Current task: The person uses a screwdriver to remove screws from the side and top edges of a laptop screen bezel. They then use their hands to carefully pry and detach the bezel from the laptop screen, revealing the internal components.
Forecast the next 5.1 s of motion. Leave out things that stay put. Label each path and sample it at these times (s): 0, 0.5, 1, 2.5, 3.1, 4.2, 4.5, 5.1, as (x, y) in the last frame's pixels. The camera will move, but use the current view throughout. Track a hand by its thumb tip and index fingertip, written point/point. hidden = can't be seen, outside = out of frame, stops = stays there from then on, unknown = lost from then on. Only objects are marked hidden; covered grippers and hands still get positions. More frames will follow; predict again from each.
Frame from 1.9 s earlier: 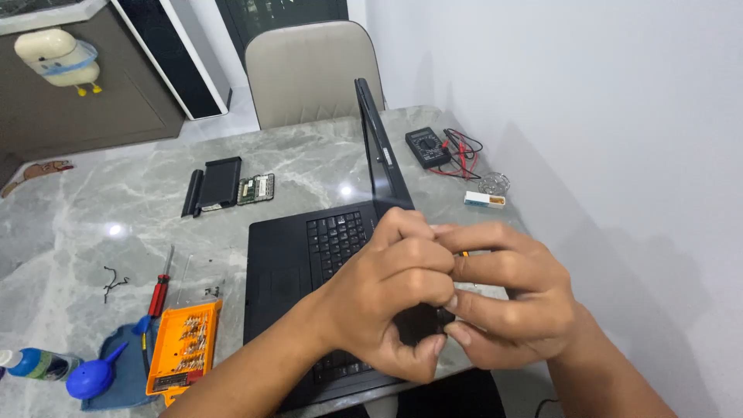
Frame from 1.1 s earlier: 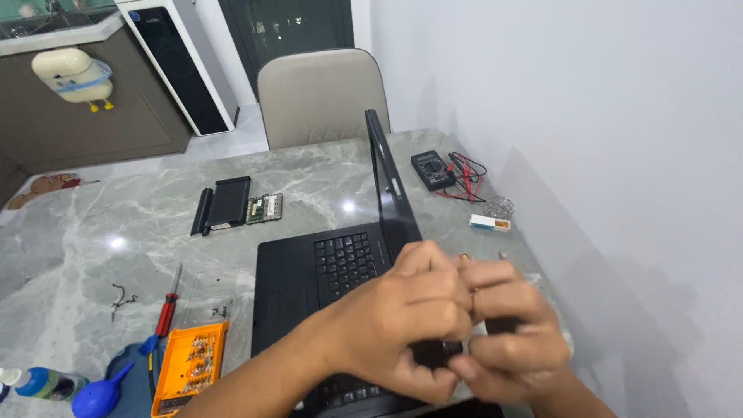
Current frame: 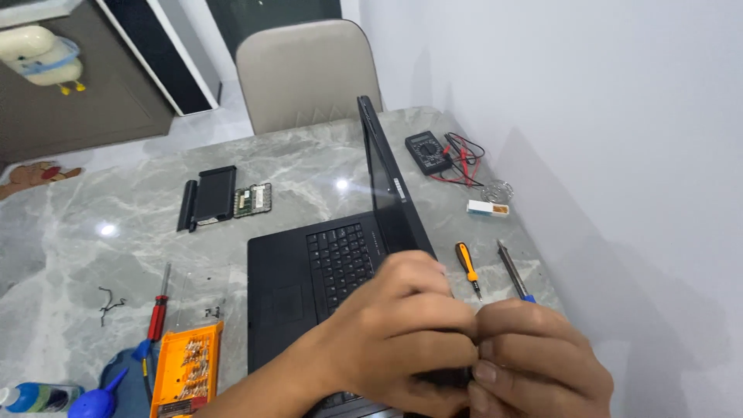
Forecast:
black laptop: (346, 276) (341, 274) (341, 270) (338, 280) (368, 302) stops
orange and black screwdriver: (468, 266) (468, 266) (468, 266) hidden (524, 399) outside outside outside
small metal screwdriver bit: (478, 294) hidden hidden hidden (472, 408) outside hidden hidden
left hand: (477, 385)/(466, 356) (439, 355)/(443, 361) (443, 332)/(432, 353) (466, 385)/(468, 350) outside/(394, 386) outside (221, 411)/(205, 397) (252, 403)/(228, 405)
right hand: (474, 382)/(484, 371) (457, 384)/(464, 378) (466, 318)/(492, 359) (459, 291)/(457, 289) (521, 405)/(525, 384) outside outside outside

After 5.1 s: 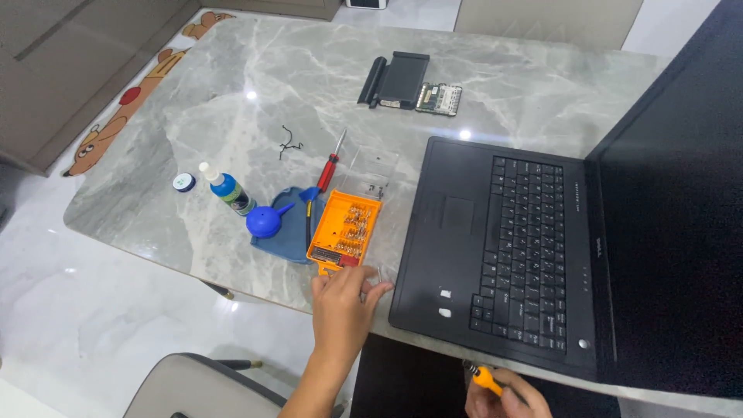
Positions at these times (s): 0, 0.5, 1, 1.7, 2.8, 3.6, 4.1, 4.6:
orange and black screwdriver: (492, 383) (517, 390) (537, 401) (531, 398) (529, 398) outside outside outside
left hand: (393, 287)/(374, 278) (338, 215)/(341, 206) (327, 227)/(337, 217) (344, 243)/(349, 234) (349, 234)/(346, 238) (502, 415)/outside outside outside
right hand: (503, 385)/(479, 402) (532, 394)/(499, 398) (554, 412)/(520, 401) (544, 408)/(511, 397) (541, 408)/(511, 396) outside/(519, 416) outside outside

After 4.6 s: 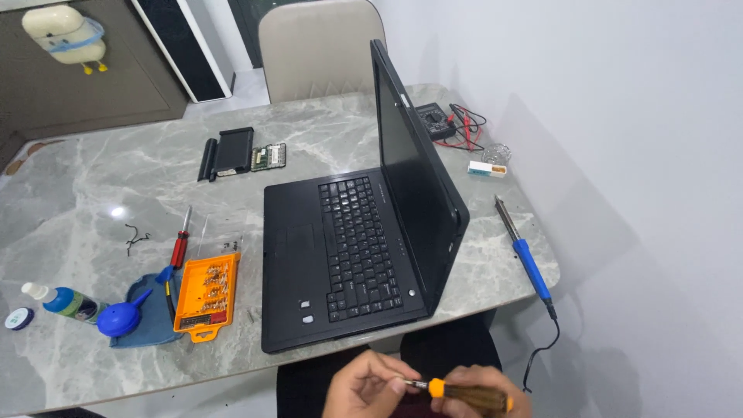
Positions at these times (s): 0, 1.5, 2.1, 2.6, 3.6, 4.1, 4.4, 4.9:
black laptop: (374, 238) (361, 226) (362, 213) (368, 199) (367, 191) stops
orange and black screwdriver: (462, 394) (480, 327) (603, 256) (521, 104) (509, 80) (496, 86) (487, 112) (490, 78)
small metal screwdriver bit: (411, 382) (453, 282) (513, 233) (454, 146) (460, 140) (457, 137) (456, 135) (453, 133)
left hand: (405, 381)/(399, 387) (476, 231)/(475, 165) (462, 232)/(451, 173) (472, 222)/(457, 160) (476, 212)/(461, 171) (478, 211)/(461, 171) (472, 210)/(463, 172) (479, 215)/(460, 173)
right hand: (439, 409)/(448, 380) (457, 302)/(460, 291) (553, 246)/(599, 235) (482, 134)/(495, 111) (480, 117)/(484, 103) (470, 119)/(471, 114) (466, 127)/(454, 123) (463, 114)/(470, 107)

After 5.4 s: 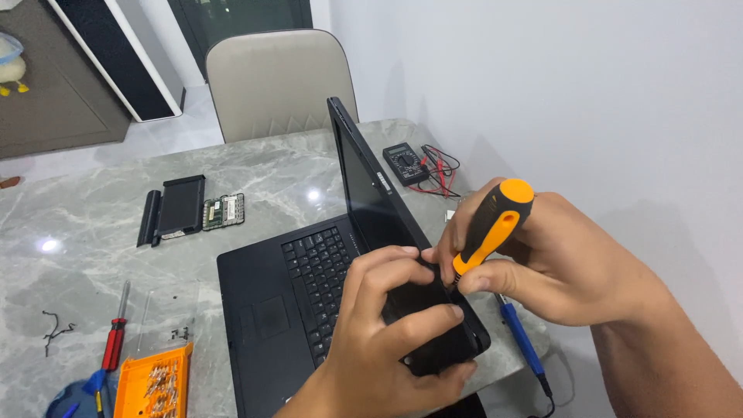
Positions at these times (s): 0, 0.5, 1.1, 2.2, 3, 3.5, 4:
orange and black screwdriver: (490, 229) (457, 229) (502, 225) (474, 242) (441, 170) (420, 175) (442, 165)
left hand: (472, 358)/(456, 316) (460, 349)/(453, 317) (469, 348)/(451, 318) (475, 352)/(448, 319) (482, 355)/(454, 308) (482, 356)/(459, 306) (476, 357)/(460, 308)
right hand: (461, 280)/(463, 258) (438, 245)/(440, 245) (465, 268)/(468, 243) (443, 284)/(445, 270) (417, 211)/(419, 202) (402, 210)/(412, 204) (410, 206)/(415, 197)

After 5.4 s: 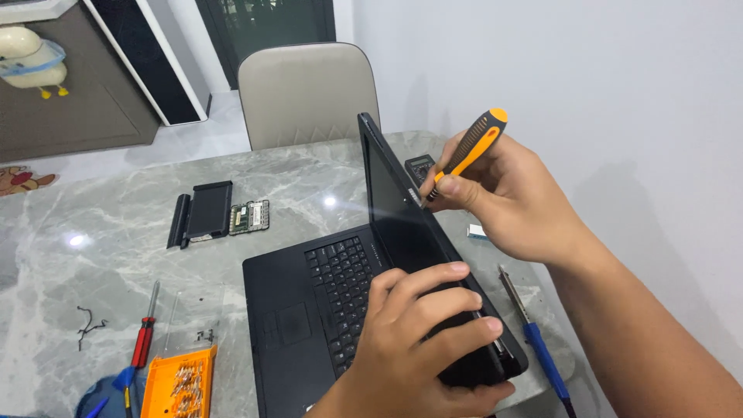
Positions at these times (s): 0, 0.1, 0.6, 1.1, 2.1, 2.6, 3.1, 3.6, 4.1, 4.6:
orange and black screwdriver: (468, 151) (474, 145) (466, 167) (458, 169) (486, 166) (457, 134) (431, 129) (392, 137) (447, 126) (430, 108)
small metal screwdriver bit: (423, 206) (426, 206) (438, 229) (440, 227) (443, 224) (423, 192) (412, 183) (414, 183) (416, 182) (406, 169)
left hand: (516, 377)/(495, 329) (519, 374)/(498, 329) (518, 376)/(496, 328) (514, 374)/(500, 327) (512, 369)/(494, 328) (518, 378)/(497, 330) (513, 368)/(495, 328) (529, 391)/(497, 322) stops
right hand: (439, 180)/(439, 174) (447, 178)/(445, 163) (444, 207)/(443, 199) (438, 212)/(439, 202) (458, 200)/(457, 188) (431, 166)/(432, 165) (414, 163)/(417, 158) (392, 171)/(410, 165) (421, 158)/(424, 151) (412, 138)/(413, 131)

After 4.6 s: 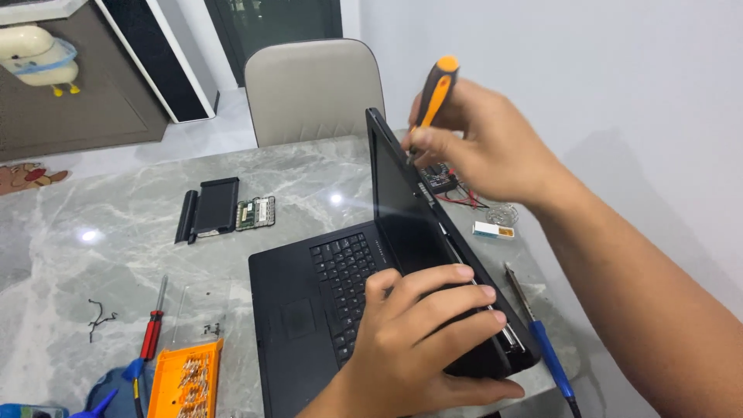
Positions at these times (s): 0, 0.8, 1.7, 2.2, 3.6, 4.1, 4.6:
black laptop: (360, 283) (356, 283) (357, 283) (359, 284) (379, 291) (380, 296) (381, 298)
orange and black screwdriver: (432, 102) (406, 107) (414, 94) (399, 97) (401, 84) (389, 80) (367, 89)
left hand: (527, 386)/(498, 320) (522, 385)/(495, 319) (528, 383)/(496, 319) (528, 381)/(498, 320) (384, 156)/(380, 131) (397, 163)/(385, 128) (389, 142)/(390, 117)
right hand: (414, 133)/(415, 126) (400, 141)/(397, 138) (402, 126)/(400, 119) (395, 132)/(391, 128) (385, 112)/(380, 96) (386, 112)/(383, 94) (370, 119)/(379, 114)

